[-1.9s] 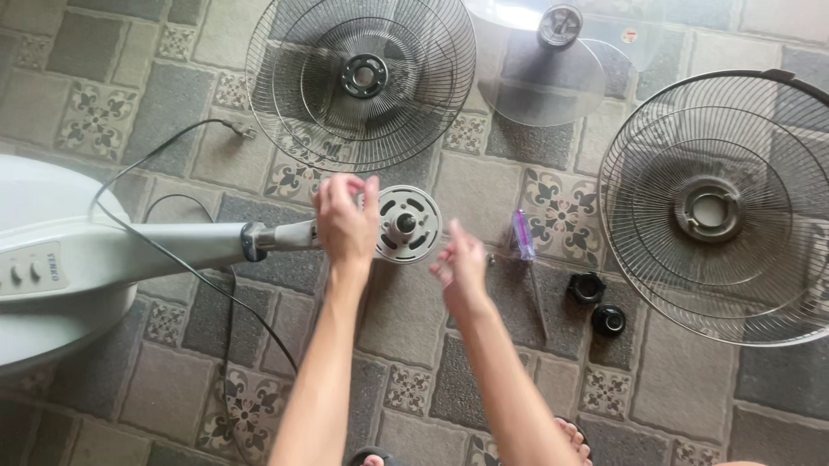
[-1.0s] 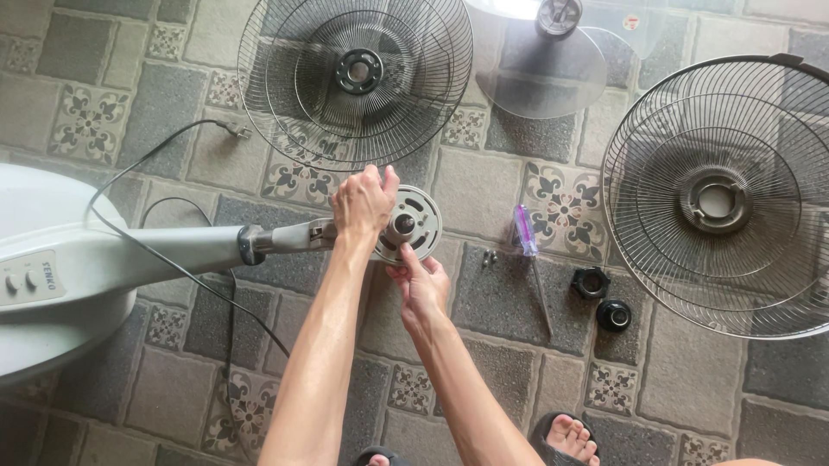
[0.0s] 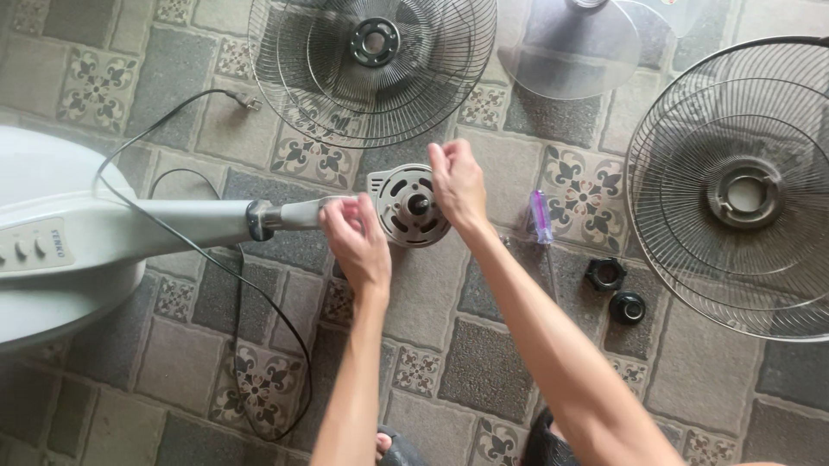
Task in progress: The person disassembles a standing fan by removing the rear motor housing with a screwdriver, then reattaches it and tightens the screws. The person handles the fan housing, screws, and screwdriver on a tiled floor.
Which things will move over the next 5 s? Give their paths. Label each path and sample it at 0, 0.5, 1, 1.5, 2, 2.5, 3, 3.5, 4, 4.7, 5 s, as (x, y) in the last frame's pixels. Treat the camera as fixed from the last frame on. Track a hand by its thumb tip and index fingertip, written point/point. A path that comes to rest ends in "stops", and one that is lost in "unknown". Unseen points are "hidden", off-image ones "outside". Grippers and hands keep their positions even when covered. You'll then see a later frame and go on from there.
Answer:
left hand: (365, 195)/(360, 205) (382, 221)/(368, 229) (381, 222)/(366, 230) (389, 219)/(380, 233) (390, 221)/(379, 235) (386, 144)/(368, 165) (384, 143)/(375, 170) (385, 145)/(375, 168) (379, 145)/(374, 169) (375, 215)/(360, 222) (376, 222)/(365, 226)
right hand: (435, 147)/(443, 158) (414, 141)/(418, 159) (410, 140)/(415, 160) (348, 154)/(363, 164) (352, 152)/(369, 166) (450, 213)/(449, 219) (419, 227)/(436, 230) (420, 226)/(424, 225) (418, 223)/(425, 225) (404, 135)/(415, 154) (409, 142)/(412, 160)

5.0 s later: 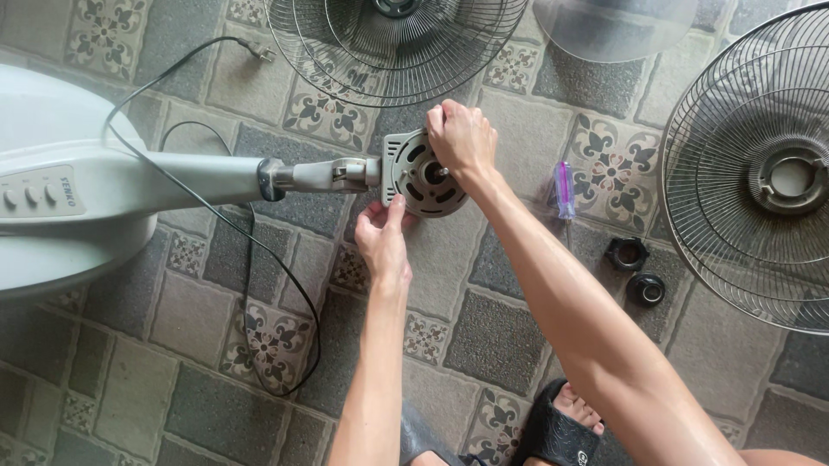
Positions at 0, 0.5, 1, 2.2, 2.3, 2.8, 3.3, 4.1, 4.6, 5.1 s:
round slotted grey motor cover: (429, 172) (429, 174) (430, 169) (431, 184) (432, 185) (432, 184) (432, 186) (456, 179) (576, 288) outside
left hand: (400, 198)/(388, 200) (401, 200)/(390, 202) (417, 200)/(409, 207) (424, 128)/(404, 140) (430, 125)/(406, 141) (425, 113)/(412, 133) (425, 112)/(411, 134) (408, 149)/(412, 146) (528, 282)/(537, 282) outside
right hand: (441, 109)/(443, 129) (441, 111)/(444, 134) (414, 100)/(428, 121) (442, 214)/(448, 215) (442, 214)/(449, 213) (436, 214)/(440, 213) (437, 216)/(441, 214) (527, 181)/(545, 161) (617, 243)/(635, 222) outside

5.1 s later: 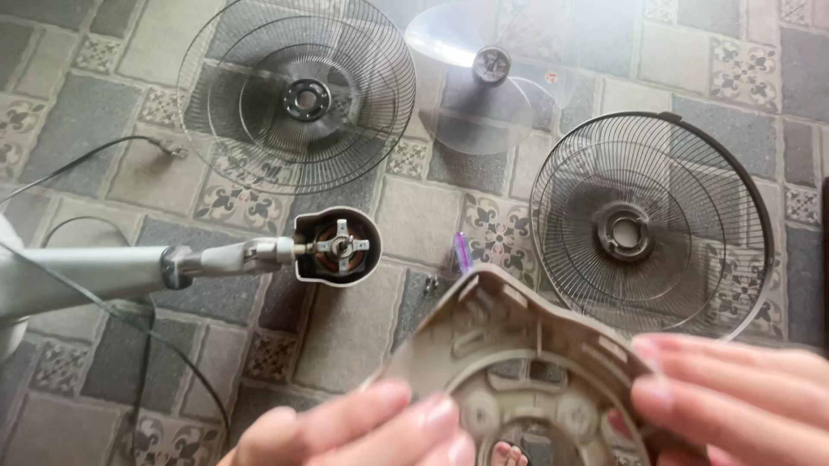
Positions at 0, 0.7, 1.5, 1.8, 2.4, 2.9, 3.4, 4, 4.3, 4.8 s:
round slotted grey motor cover: (525, 401) (462, 204) (448, 155) (437, 152) (448, 150) stops
left hand: (461, 437)/(468, 439) (448, 234)/(432, 214) (404, 316)/(399, 258) (383, 298)/(339, 245) (359, 247)/(314, 236) (360, 261)/(330, 237) (384, 256)/(311, 236) (381, 256)/(318, 253) (381, 257)/(324, 252) (359, 267)/(327, 260)
right hand: (614, 401)/(646, 361) (501, 209)/(488, 208) (462, 162)/(472, 159) (450, 157)/(460, 144) (404, 222)/(401, 161) (420, 249)/(408, 217) (451, 306)/(430, 286) (415, 223)/(405, 198) (418, 230)/(397, 197) (413, 176)/(417, 166)

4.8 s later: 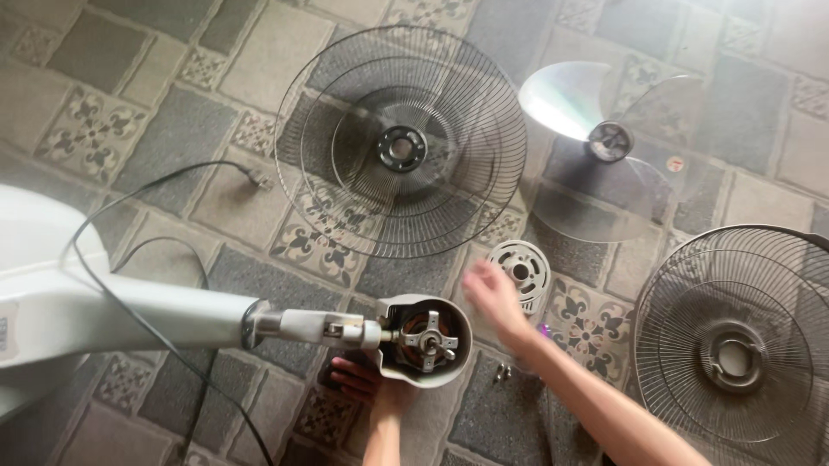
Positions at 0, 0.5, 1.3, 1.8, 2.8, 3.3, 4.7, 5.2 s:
wire fan grille with thick rim: (732, 357) (732, 357) (732, 357) (732, 357) (701, 318) (693, 301) (734, 314) (734, 314)
black lobed plastic lock nut: (602, 403) (602, 403) (602, 403) (602, 403) (602, 403) (602, 403) (599, 357) (598, 357)
round black blade cap: (621, 439) (621, 439) (621, 439) (621, 439) (621, 439) (621, 439) (618, 421) (605, 414)
left hand: (388, 355)/(357, 346) (390, 357)/(363, 345) (384, 343)/(359, 337) (414, 352)/(408, 342) (428, 361)/(376, 332) (451, 376)/(401, 343) (589, 373)/(593, 336) (546, 400)/(562, 362)
right hand: (469, 279)/(472, 263) (461, 232)/(468, 222) (596, 233)/(598, 238) (581, 245)/(579, 238) (804, 440)/(817, 436) (789, 428)/(791, 414) (608, 436)/(620, 407) (594, 436)/(600, 405)

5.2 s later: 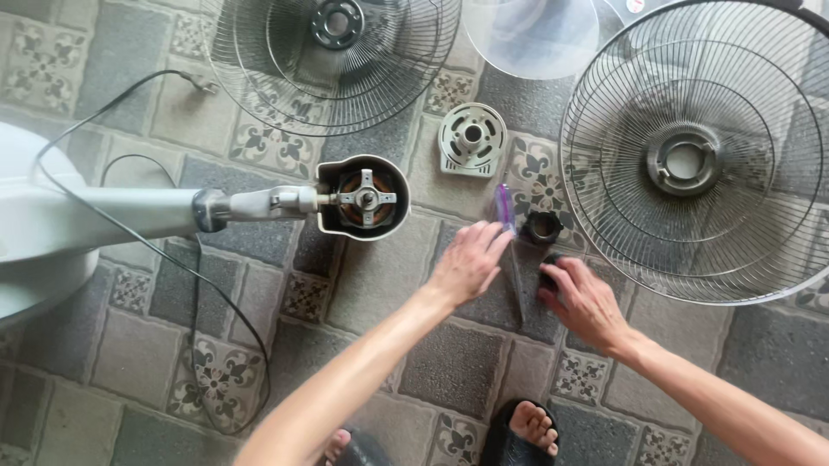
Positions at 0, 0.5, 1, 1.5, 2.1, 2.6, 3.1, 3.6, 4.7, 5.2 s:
round black blade cap: (552, 272) (549, 246) stops
left hand: (496, 266)/(506, 227) (389, 259)/(390, 236) (347, 237)/(341, 198) (348, 222)/(302, 146) (347, 223)/(303, 143) (344, 225)/(301, 147) (347, 226)/(300, 139) (347, 225)/(300, 148) (316, 181)/(326, 179) (341, 196)/(332, 183)
right hand: (542, 293)/(546, 263) (492, 274)/(487, 247) (482, 259)/(480, 244) (493, 278)/(493, 272) (482, 282)/(478, 274) (481, 287)/(476, 277) (480, 283)/(474, 272) (480, 284)/(471, 269) (426, 231)/(425, 228) (397, 247)/(396, 244)

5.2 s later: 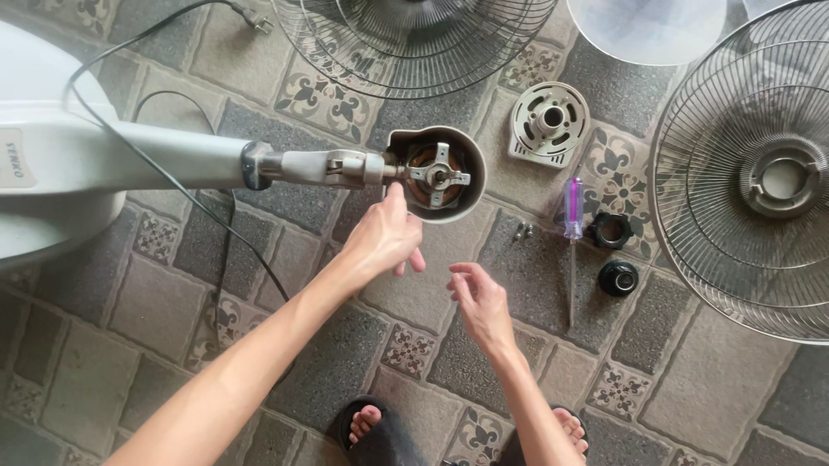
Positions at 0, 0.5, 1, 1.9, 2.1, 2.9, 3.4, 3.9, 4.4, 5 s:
round slotted grey motor cover: (548, 123) (548, 123) (548, 123) (548, 123) (548, 123) (548, 123) (527, 129) (502, 118) (443, 227) (474, 260)
left hand: (408, 219)/(395, 198) (394, 188)/(393, 193) (401, 201)/(406, 207) (393, 224)/(397, 230) (366, 249)/(340, 261) (346, 192)/(355, 183) (360, 197)/(350, 203) (349, 158)/(362, 136) (395, 254)/(405, 239) (406, 302)/(405, 221)
right hand: (454, 275)/(451, 268) (457, 275)/(451, 267) (460, 269)/(454, 261) (469, 278)/(463, 268) (469, 279)/(465, 269) (531, 160)/(554, 137) (520, 129)/(542, 111) (519, 151)/(505, 108) (530, 258)/(545, 196) (557, 293)/(544, 261)

